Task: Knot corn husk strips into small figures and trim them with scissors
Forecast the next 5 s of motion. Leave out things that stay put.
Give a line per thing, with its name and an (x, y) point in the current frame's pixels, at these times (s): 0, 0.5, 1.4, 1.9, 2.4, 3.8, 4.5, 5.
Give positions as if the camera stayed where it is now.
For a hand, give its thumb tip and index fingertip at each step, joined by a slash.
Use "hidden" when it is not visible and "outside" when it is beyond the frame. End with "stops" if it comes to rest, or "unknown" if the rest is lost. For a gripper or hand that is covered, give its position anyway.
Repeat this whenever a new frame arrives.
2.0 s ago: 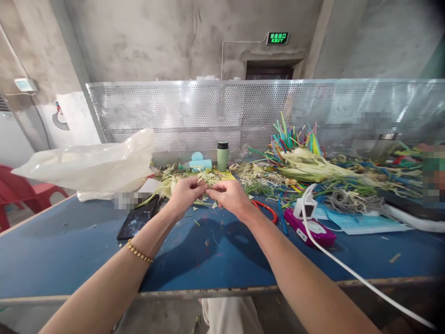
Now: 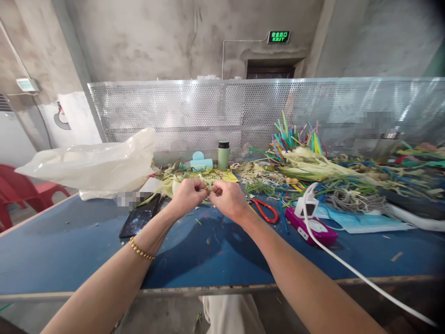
small knotted corn husk figure: (209, 189) (208, 189) (209, 189) (208, 184) (214, 187) (216, 183) stops
left hand: (206, 194)/(203, 198) (206, 196)/(203, 198) (206, 191)/(203, 193) (213, 178)/(206, 188) (216, 190)/(206, 199) (219, 193)/(213, 198) (217, 188)/(215, 192) (215, 188)/(210, 193)
right hand: (214, 194)/(214, 198) (212, 196)/(214, 199) (212, 190)/(214, 189) (207, 188)/(211, 188) (217, 179)/(218, 184) (214, 180)/(220, 183) (214, 181)/(217, 186) (213, 183)/(215, 184)

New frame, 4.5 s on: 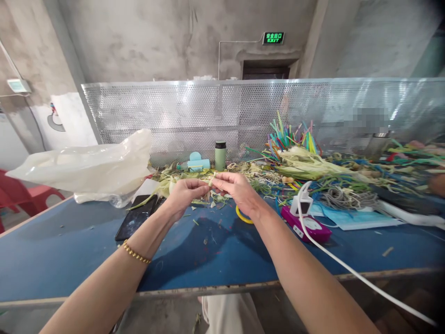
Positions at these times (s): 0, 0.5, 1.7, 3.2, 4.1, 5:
small knotted corn husk figure: (211, 181) (210, 181) (205, 178) (199, 174) (210, 185) (183, 164)
left hand: (214, 188)/(212, 192) (211, 188)/(206, 193) (206, 183)/(205, 182) (206, 181)/(204, 184) (213, 191)/(209, 194) (193, 172)/(190, 173)
right hand: (210, 181)/(213, 186) (209, 183)/(212, 184) (204, 189)/(206, 194) (218, 202)/(218, 206) (211, 184)/(212, 187) (239, 163)/(235, 165)

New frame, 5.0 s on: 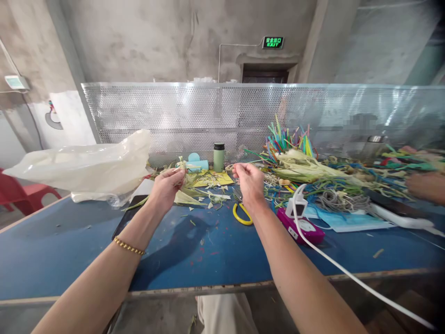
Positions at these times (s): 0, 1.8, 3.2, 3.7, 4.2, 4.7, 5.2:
small knotted corn husk figure: (181, 165) (207, 170) hidden hidden hidden hidden hidden
scissors with red and yellow handles: (245, 211) (245, 211) (262, 202) stops
pale corn husk strip: (218, 196) (218, 196) hidden hidden (219, 167) (214, 184) (205, 174)
left hand: (191, 173)/(189, 174) (213, 175)/(209, 172) (254, 198)/(263, 199) unknown
right hand: (236, 165)/(233, 167) (186, 241)/(187, 244) (181, 232)/(175, 225) (209, 224)/(210, 229) unknown

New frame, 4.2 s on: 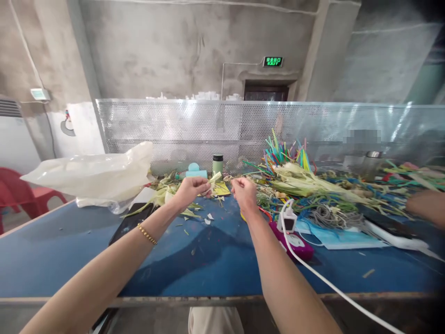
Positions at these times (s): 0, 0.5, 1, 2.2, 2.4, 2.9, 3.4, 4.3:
pale corn husk strip: (214, 179) (208, 194) (200, 185) (197, 192) (193, 187) (195, 205) (183, 203) hidden
left hand: (214, 186)/(211, 192) (206, 201)/(203, 204) (200, 191)/(200, 196) (194, 200)/(199, 193) (189, 193)/(191, 193) (197, 214)/(193, 208) (181, 210)/(178, 203) (171, 200)/(174, 199)

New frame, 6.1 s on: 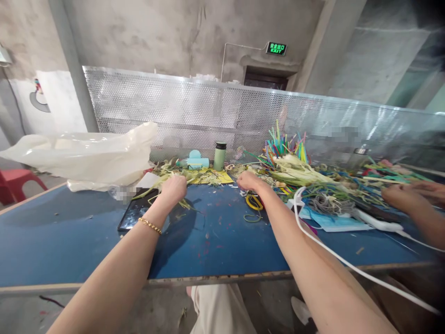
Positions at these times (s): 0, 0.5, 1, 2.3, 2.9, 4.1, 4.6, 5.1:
pale corn husk strip: hidden hidden hidden (212, 183) (212, 175) (208, 173) (226, 172) (222, 208)
left hand: (179, 188)/(182, 188) (179, 188)/(182, 188) (194, 182)/(194, 185) (202, 188)/(199, 190) (180, 176)/(183, 178) unknown
right hand: (239, 185)/(239, 189) (236, 185)/(229, 183) (221, 170)/(218, 174) (225, 182)/(225, 184) (236, 176)/(237, 178) (222, 178)/(227, 180) (234, 176)/(236, 177) (219, 196)/(229, 204)

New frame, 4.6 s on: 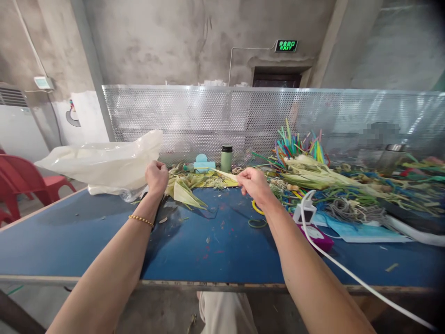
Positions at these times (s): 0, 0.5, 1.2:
pale corn husk strip: (227, 175) (224, 212) hidden
left hand: (165, 168)/(167, 168) (186, 190)/(184, 192) (190, 179)/(189, 179)
right hand: (236, 179)/(238, 180) (221, 200)/(231, 208) (193, 193)/(189, 192)

